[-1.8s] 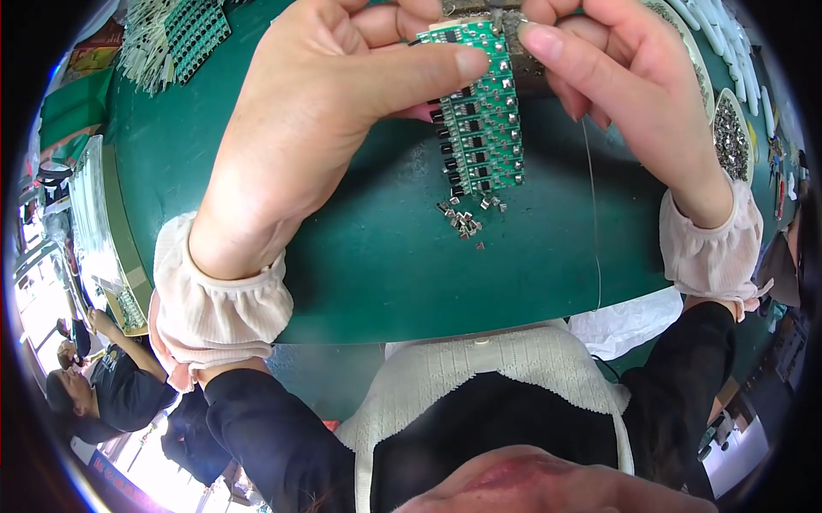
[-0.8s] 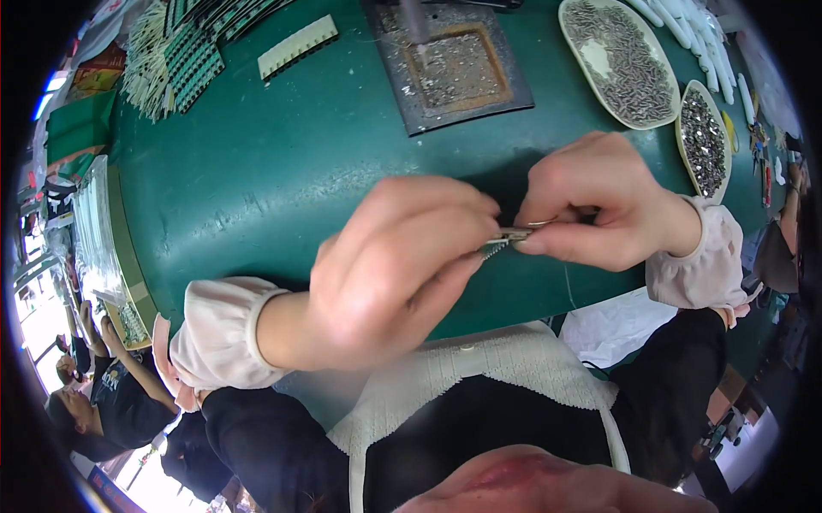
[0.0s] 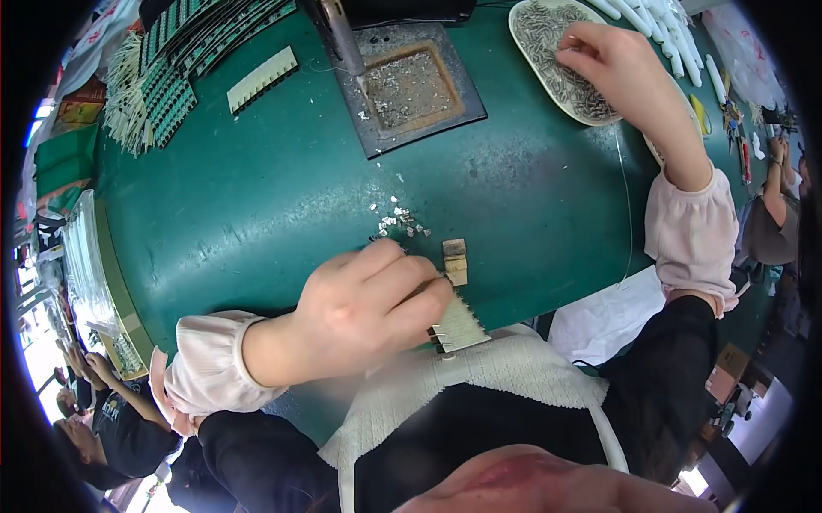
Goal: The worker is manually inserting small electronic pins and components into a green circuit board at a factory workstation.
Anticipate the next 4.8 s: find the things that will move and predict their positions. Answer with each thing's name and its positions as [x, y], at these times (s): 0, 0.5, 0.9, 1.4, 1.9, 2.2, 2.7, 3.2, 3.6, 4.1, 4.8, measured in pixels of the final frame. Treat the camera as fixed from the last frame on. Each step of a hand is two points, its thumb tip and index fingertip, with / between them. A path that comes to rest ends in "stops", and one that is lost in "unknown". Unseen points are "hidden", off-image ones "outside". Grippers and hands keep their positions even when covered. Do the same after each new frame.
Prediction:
green circuit board panel: [452, 314] [429, 281] [417, 246] [423, 247] [424, 256] [427, 261] [425, 260] [355, 122] [323, 95] [322, 84] [323, 95]
thin solder wire: [620, 160] [625, 153] [511, 170] [478, 204] [485, 212] [483, 215] [478, 160] [471, 103] [516, 173] [504, 172] [546, 176]
left hand: [413, 317]/[439, 285] [403, 272]/[426, 236] [410, 243]/[416, 193] [388, 238]/[395, 190] [394, 242]/[404, 195] [399, 248]/[404, 197] [399, 248]/[403, 199] [373, 141]/[388, 133] [330, 95]/[371, 86] [295, 99]/[341, 85] [307, 108]/[349, 91]
right hand: [568, 62]/[570, 50] [580, 47]/[571, 35] [488, 112]/[488, 107] [446, 178]/[443, 160] [454, 178]/[452, 160] [460, 182]/[458, 165] [489, 132]/[485, 120] [478, 107]/[486, 98] [445, 97]/[454, 85] [432, 85]/[449, 76] [497, 79]/[508, 69]

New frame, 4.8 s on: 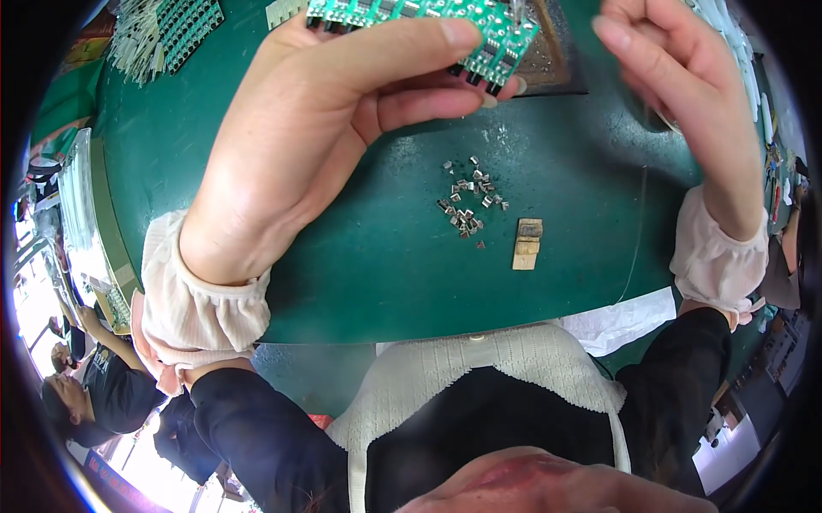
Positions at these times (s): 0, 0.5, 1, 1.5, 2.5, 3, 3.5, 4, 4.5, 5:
green circuit board panel: [424, 13] [437, 54] [500, 248] [539, 214] [542, 219] [544, 226] [461, 64] [451, 15] [449, 9] [467, 91]
thin solder wire: [643, 180] [683, 161] [653, 168] [595, 184] [602, 231] [604, 229] [631, 183] [622, 169] [616, 170] [653, 163]
left hand: [404, 21]/[453, 18] [464, 68]/[485, 64] [501, 251]/[518, 218] [483, 213]/[517, 172] [478, 223]/[506, 190] [484, 219]/[505, 198] [465, 91]/[467, 75] [394, 18]/[428, 3] [383, 15]/[415, 1] [477, 121]/[470, 102]
right hand: [620, 63]/[629, 57] [659, 52]/[669, 49] [670, 92]/[670, 81] [600, 144]/[597, 124] [573, 183]/[572, 169] [561, 164]/[580, 134] [591, 77]/[602, 66] [595, 54]/[611, 44] [585, 52]/[600, 40] [617, 34]/[633, 39]

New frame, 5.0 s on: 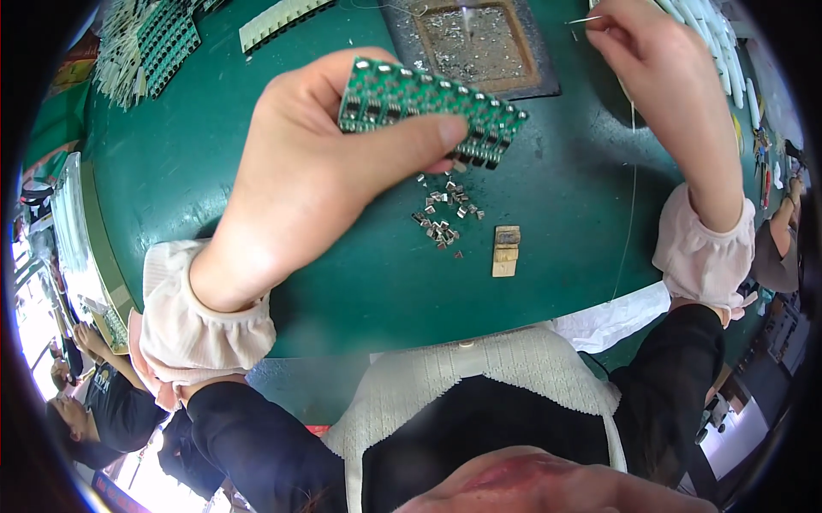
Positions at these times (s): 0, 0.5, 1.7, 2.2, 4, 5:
green circuit board panel: [433, 105] [500, 218] [510, 256] [470, 114] [453, 118] [525, 196]
thin solder wire: [635, 160] [556, 48] [584, 240] [630, 211] hidden [644, 119]
left hand: [445, 134]/[437, 116] [448, 198]/[464, 182] [455, 251]/[503, 204] [469, 160]/[471, 119] [465, 138]/[468, 107] [442, 213]/[486, 184]
right hand: [591, 29]/[608, 34] [588, 63]/[602, 59] [548, 208]/[562, 182] [567, 87]/[590, 83] unknown

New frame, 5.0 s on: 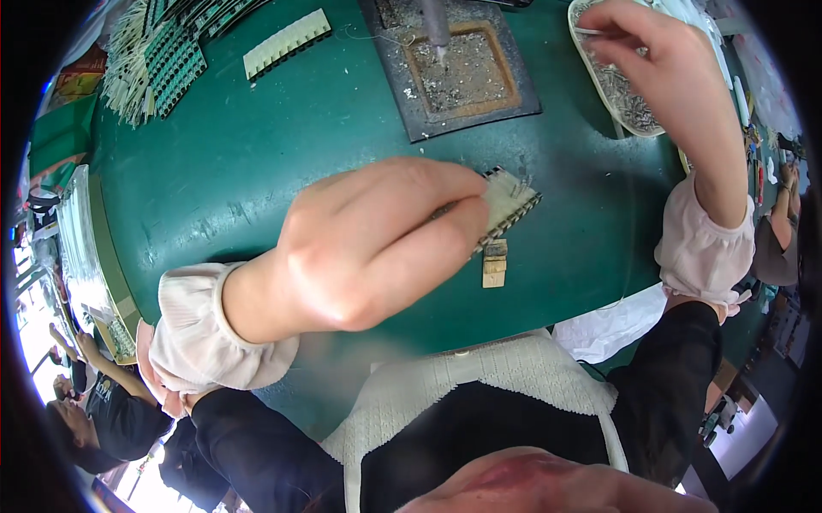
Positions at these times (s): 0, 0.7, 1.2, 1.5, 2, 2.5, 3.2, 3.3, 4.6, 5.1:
green circuit board panel: [501, 208] [495, 225] [455, 165] [421, 89] [426, 79] [423, 76] [453, 172] [454, 174] [495, 215] [449, 91]
thin solder wire: [618, 126] [538, 217] [568, 189] [582, 189] [581, 180] [572, 180] [649, 183] [648, 184] [539, 205] [591, 188]
left hand: [427, 228]/[463, 200] [442, 232]/[470, 206] [427, 183]/[439, 156] [381, 80]/[408, 65] [353, 71]/[386, 51] [349, 72]/[381, 51] [434, 185]/[436, 163] [435, 191]/[437, 168] [437, 225]/[464, 202] [380, 77]/[402, 69]
right hand: [595, 52]/[600, 39] [517, 208]/[517, 184] [524, 97]/[533, 86] [518, 91]/[533, 72] [534, 74]/[550, 61] [522, 67]/[541, 56] [623, 62]/[628, 61] [624, 62]/[630, 62] [526, 181]/[516, 150] [539, 76]/[556, 63]

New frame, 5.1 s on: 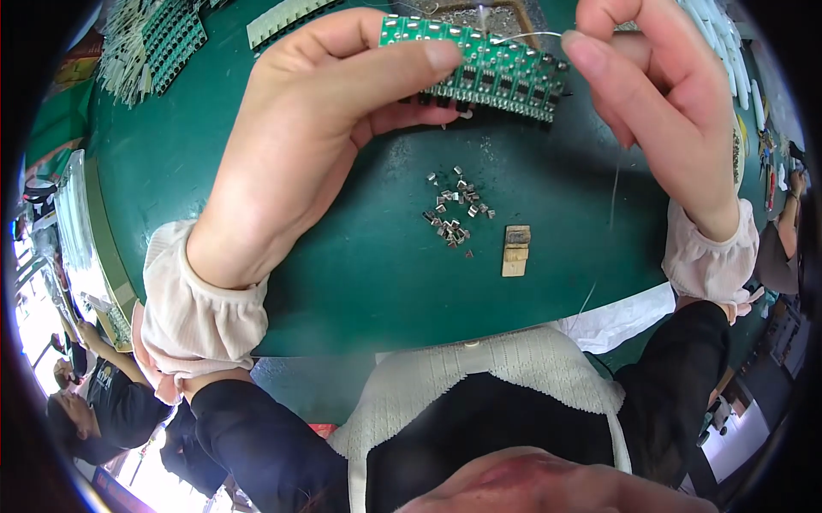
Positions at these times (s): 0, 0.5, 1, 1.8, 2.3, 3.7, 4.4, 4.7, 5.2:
green circuit board panel: [473, 67] [477, 47] [473, 36] [483, 153] [508, 202] [523, 195] [522, 194] [526, 175] [477, 53]
thin solder wire: [616, 180] [615, 180] [614, 175] [660, 172] [666, 186] [592, 206] [595, 210] [593, 179] [631, 177]
left hand: [399, 48]/[422, 42] [388, 17]/[427, 5] [398, 12]/[430, 13] [441, 162]/[442, 147] [462, 211]/[481, 197] [454, 202]/[493, 177] [454, 198]/[495, 178] [440, 189]/[481, 182] [384, 31]/[405, 33]
right hand: [569, 59]/[587, 47] [566, 56]/[593, 48] [563, 48]/[591, 40] [650, 50]/[652, 48] [648, 57]/[651, 55] [543, 178]/[547, 155] [545, 181]/[549, 157] [529, 94]/[537, 77] [570, 32]/[582, 36]

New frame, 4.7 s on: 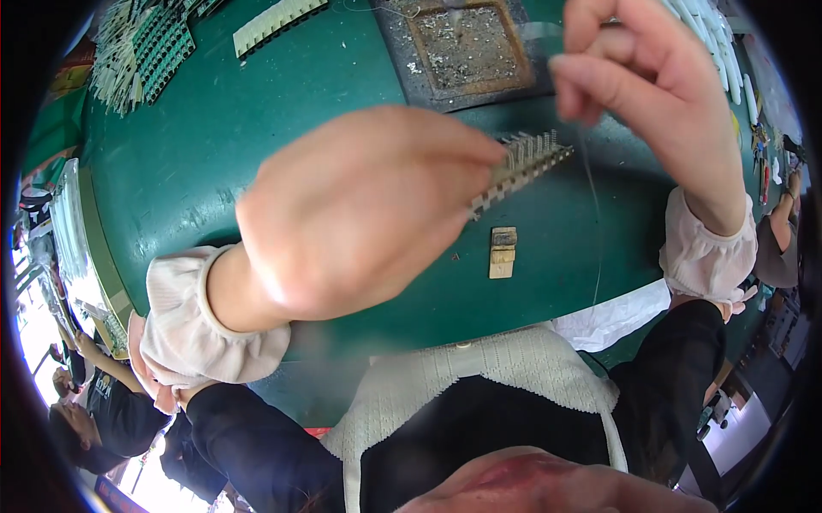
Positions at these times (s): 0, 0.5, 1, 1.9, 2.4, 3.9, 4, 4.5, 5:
green circuit board panel: [516, 171] [459, 43] [465, 86] [471, 153] [501, 184] [494, 193] [494, 199] [501, 230] [493, 132]
thin solder wire: [590, 173] [632, 169] [645, 165] [654, 163] [659, 166] [609, 216] [613, 221] [623, 226] [619, 196]
left hand: [425, 189]/[467, 179] [359, 24]/[382, 26] unknown
right hand: [518, 84]/[526, 66] [557, 15]/[571, 17] unknown

